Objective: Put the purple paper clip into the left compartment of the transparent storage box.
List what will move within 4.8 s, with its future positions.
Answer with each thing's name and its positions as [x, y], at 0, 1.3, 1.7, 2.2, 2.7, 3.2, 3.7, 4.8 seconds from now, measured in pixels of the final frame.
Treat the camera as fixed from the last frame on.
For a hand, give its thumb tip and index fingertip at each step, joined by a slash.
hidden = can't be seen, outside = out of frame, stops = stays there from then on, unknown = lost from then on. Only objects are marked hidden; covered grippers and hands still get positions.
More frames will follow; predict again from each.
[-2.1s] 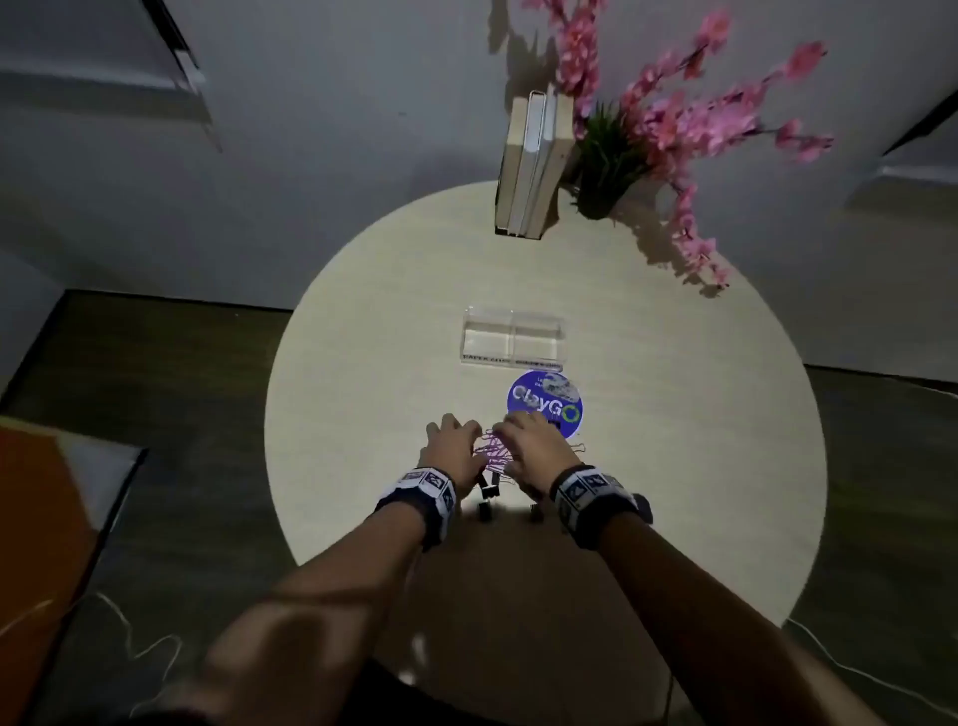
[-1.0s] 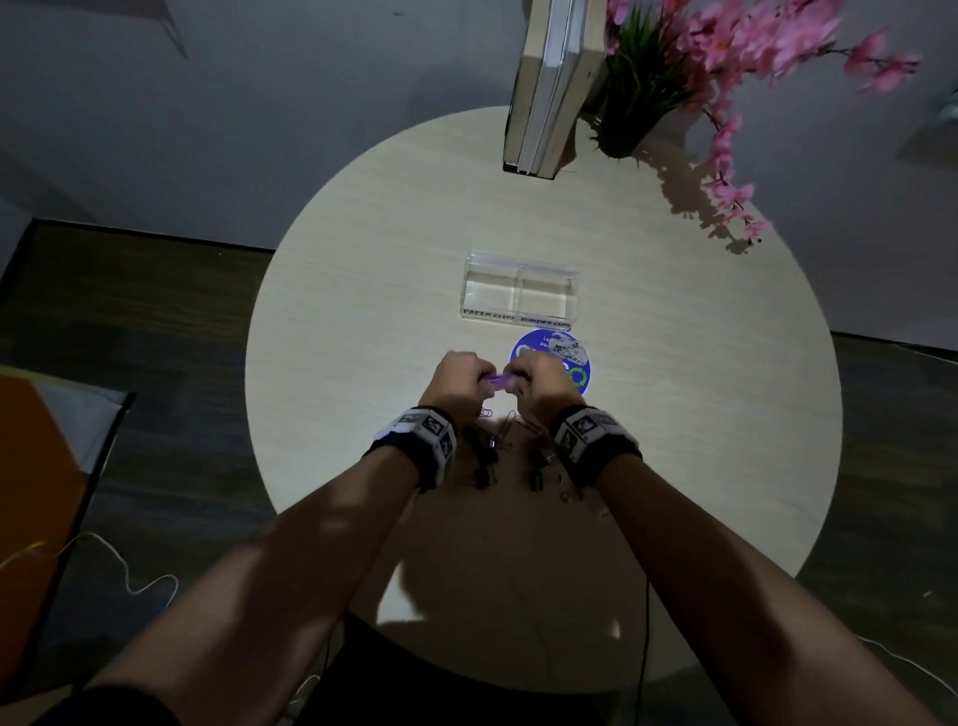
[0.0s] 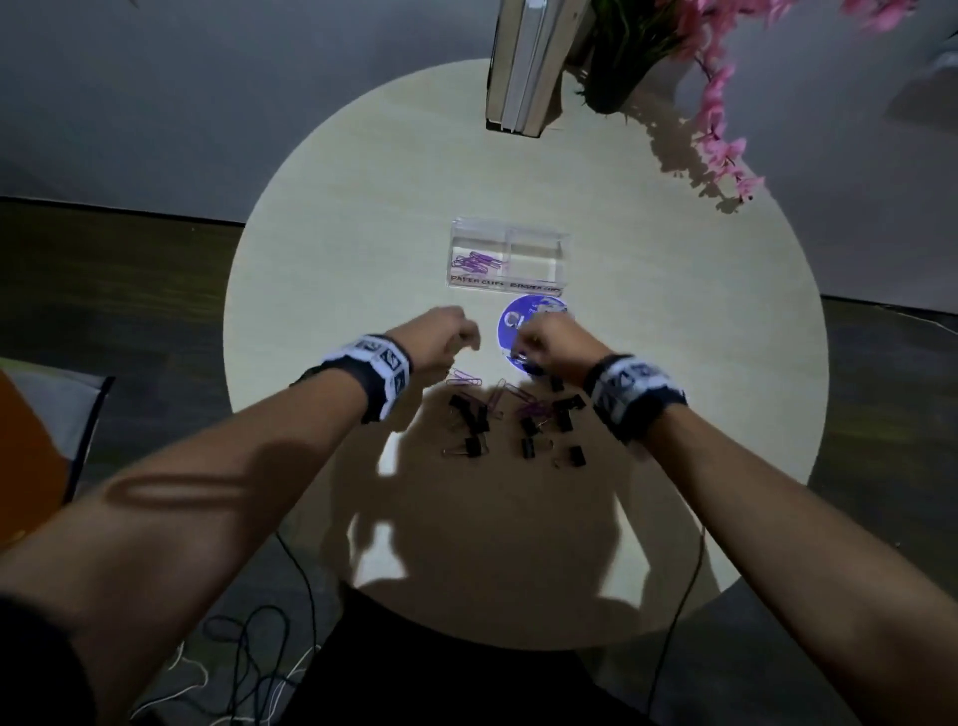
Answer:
bunch of purple paper clips: [506, 398] [494, 390] [496, 389] [506, 316] [478, 257] stops
left hand: [455, 347]/[470, 345] [477, 400]/[483, 376] [474, 392]/[475, 391] [475, 324]/[475, 324] [466, 263]/[463, 249] [476, 391]/[463, 386] [470, 396]/[471, 394] [478, 465]/[468, 393]
right hand: [530, 350]/[520, 357] [510, 399]/[505, 377] [511, 388]/[511, 391] [525, 319]/[531, 312] [500, 252]/[483, 245] [518, 381]/[516, 368] [514, 384]/[516, 381] [573, 463]/[558, 372]

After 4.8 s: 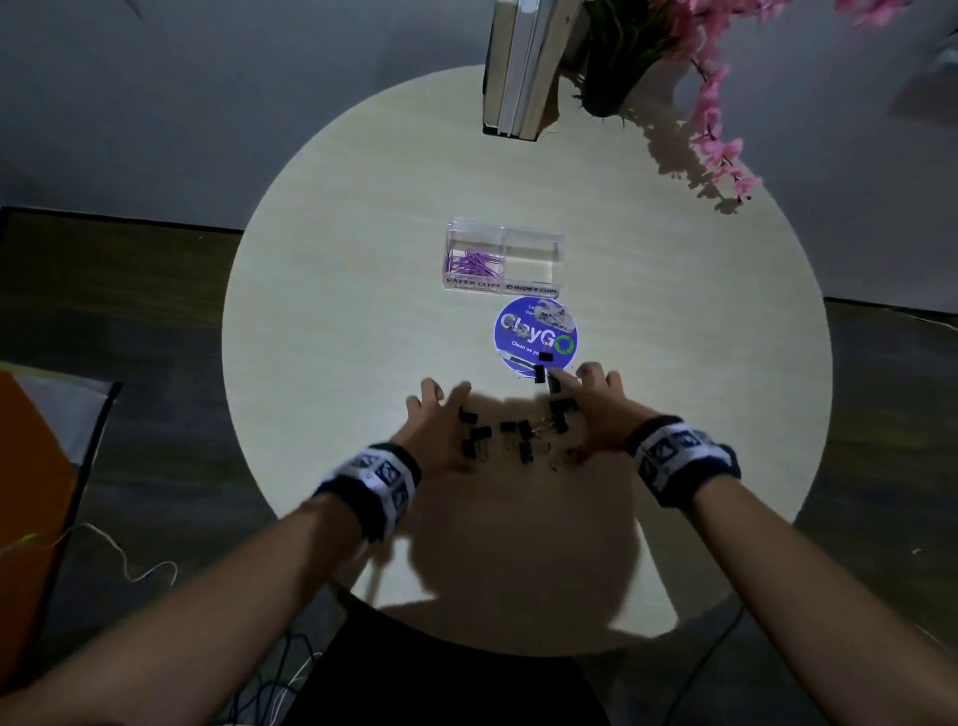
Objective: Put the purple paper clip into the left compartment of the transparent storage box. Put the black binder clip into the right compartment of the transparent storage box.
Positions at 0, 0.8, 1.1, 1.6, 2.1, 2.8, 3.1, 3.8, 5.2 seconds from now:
bunch of black binder clips: [518, 431] [526, 412] [522, 402] [521, 407] [534, 349] [541, 243] [535, 240] [533, 262] [533, 262]
bunch of black binder clips: hidden hidden hidden hidden [520, 414] [520, 414] [520, 414] [525, 420] [522, 372]
left hand: [474, 467]/[464, 395] [493, 418]/[513, 397] [490, 409]/[507, 383] [495, 403]/[507, 384] [496, 372]/[518, 372] [526, 252]/[534, 256] [528, 247]/[537, 239] [532, 464]/[503, 385] [500, 375]/[505, 375]
right hand: [569, 465]/[555, 374] [550, 414]/[531, 391] [538, 417]/[520, 373] [540, 405]/[527, 399] [557, 356]/[545, 347] [559, 252]/[547, 253] [544, 248]/[536, 240] [547, 360]/[541, 341] [539, 379]/[534, 375]

